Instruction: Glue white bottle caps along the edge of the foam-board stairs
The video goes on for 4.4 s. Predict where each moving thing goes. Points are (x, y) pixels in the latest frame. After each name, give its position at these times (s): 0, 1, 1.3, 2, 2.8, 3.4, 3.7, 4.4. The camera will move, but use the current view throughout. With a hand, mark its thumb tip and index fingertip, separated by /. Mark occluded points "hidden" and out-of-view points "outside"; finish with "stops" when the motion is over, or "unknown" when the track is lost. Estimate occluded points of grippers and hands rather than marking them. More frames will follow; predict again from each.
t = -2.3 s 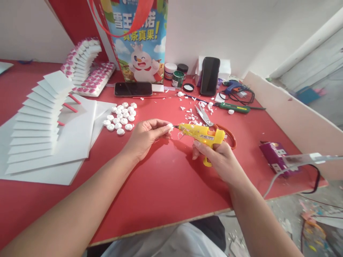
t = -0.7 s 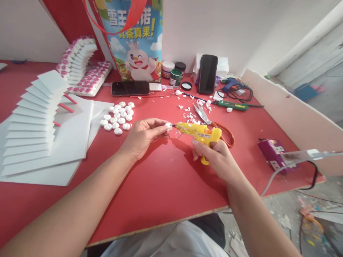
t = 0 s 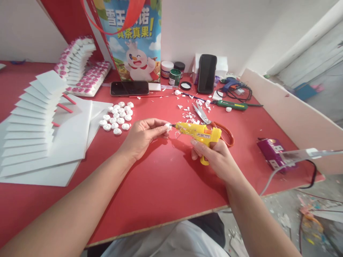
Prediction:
yellow hot glue gun: (201, 134) (206, 135) (258, 119) (251, 127) stops
right hand: (191, 140)/(198, 157) (195, 141)/(198, 154) (244, 123)/(247, 129) (252, 145)/(253, 130) (173, 126)/(170, 127) (173, 127)/(171, 128) (172, 127)/(174, 130) (173, 128)/(171, 131)

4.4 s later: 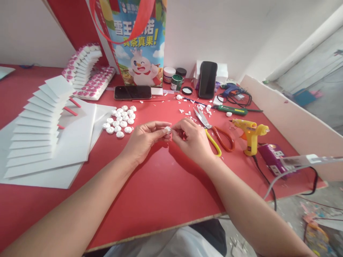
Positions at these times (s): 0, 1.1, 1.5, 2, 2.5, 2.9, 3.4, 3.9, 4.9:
small white bottle cap: (168, 130) (166, 129) (167, 129) (168, 130) (168, 130) (168, 130) (170, 134) (172, 137) (172, 137)
left hand: (172, 129)/(170, 125) (172, 130)/(169, 128) (173, 130)/(169, 128) (175, 132)/(169, 129) (176, 132)/(166, 129) (175, 132)/(165, 129) (176, 137)/(169, 134) stops
right hand: (174, 132)/(173, 135) (177, 131)/(169, 133) (177, 130)/(170, 132) (177, 131)/(171, 133) (178, 131)/(171, 133) (177, 130)/(173, 130) (174, 128)/(179, 131) (170, 132)/(177, 134) (174, 133)/(177, 134)

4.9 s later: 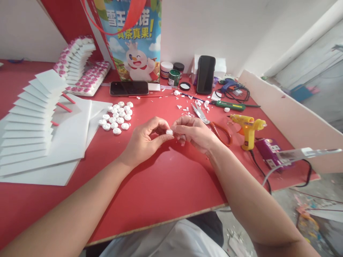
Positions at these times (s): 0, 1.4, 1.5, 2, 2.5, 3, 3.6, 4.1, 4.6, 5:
left hand: (173, 134)/(168, 132) (172, 135)/(167, 133) (173, 134)/(166, 132) (170, 130)/(163, 128) (171, 131)/(163, 128) (171, 131)/(163, 128) (172, 131)/(165, 124) (173, 129)/(166, 127) (168, 128)/(164, 128) (167, 132)/(165, 131)
right hand: (171, 129)/(175, 130) (171, 129)/(174, 130) (171, 128)/(174, 130) (174, 123)/(176, 124) (168, 131)/(167, 125) (168, 130)/(170, 129) (169, 129)/(171, 129) (170, 129)/(171, 126) (173, 125)/(175, 123) (168, 126)/(174, 129)

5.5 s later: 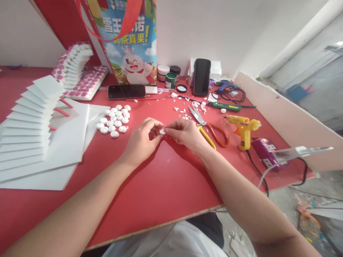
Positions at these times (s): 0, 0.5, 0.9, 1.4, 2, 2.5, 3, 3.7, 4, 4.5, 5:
small white bottle cap: (162, 131) (163, 132) (163, 133) (163, 134) (162, 134) (160, 127) (159, 127) (159, 124) (160, 125) (161, 127) (162, 128)
left hand: (165, 133)/(164, 130) (167, 132)/(165, 132) (165, 133)/(164, 133) (166, 135)/(164, 134) (167, 136)/(166, 129) (161, 128)/(160, 124) (160, 126)/(158, 123) (161, 125)/(156, 118) (165, 126)/(160, 121) (160, 121)/(161, 124) (162, 125)/(160, 125)
right hand: (161, 130)/(166, 132) (164, 131)/(165, 133) (164, 132)/(165, 134) (160, 130)/(166, 133) (161, 130)/(166, 136) (172, 116)/(174, 122) (160, 128)/(163, 127) (160, 132)/(164, 122) (159, 130)/(165, 123) (159, 130)/(165, 126) (159, 131)/(164, 127)

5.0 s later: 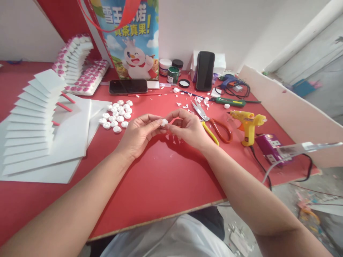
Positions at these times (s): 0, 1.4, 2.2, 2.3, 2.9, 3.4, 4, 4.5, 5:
left hand: (165, 120)/(163, 121) (166, 120)/(162, 117) (171, 126)/(168, 120) (171, 127)/(168, 120) (169, 126)/(166, 119) (168, 126)/(166, 119) (160, 121)/(160, 116) (166, 123)/(164, 117) (168, 125)/(167, 120)
right hand: (162, 126)/(167, 122) (165, 124)/(167, 119) (164, 124)/(167, 123) (164, 124)/(167, 123) (167, 125)/(167, 122) (168, 125)/(166, 121) (171, 115)/(174, 120) (175, 111)/(181, 118) (166, 125)/(167, 123)

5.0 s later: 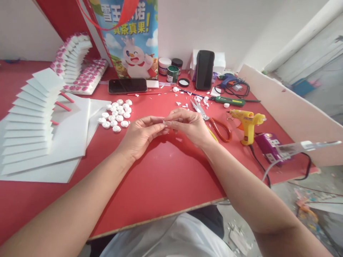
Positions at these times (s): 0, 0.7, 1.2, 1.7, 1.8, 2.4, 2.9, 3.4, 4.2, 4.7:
small white bottle cap: (165, 123) (163, 119) (164, 121) (162, 122) (162, 121) (164, 123) (163, 124) (137, 118) (132, 116) (140, 113)
left hand: (168, 124)/(166, 119) (159, 118)/(162, 117) (162, 121)/(165, 120) (169, 125)/(165, 120) (169, 124)/(165, 118) (170, 122)/(166, 119) (168, 125)/(168, 124) (137, 116)/(138, 117) (136, 118)/(135, 111) (142, 113)/(142, 114)
right hand: (165, 124)/(167, 122) (170, 115)/(170, 113) (163, 123)/(163, 120) (161, 124)/(165, 121) (161, 122)/(166, 122) (162, 125)/(166, 123) (163, 125)/(165, 125) (166, 123)/(168, 129) (166, 123)/(169, 129) (165, 119)/(169, 126)

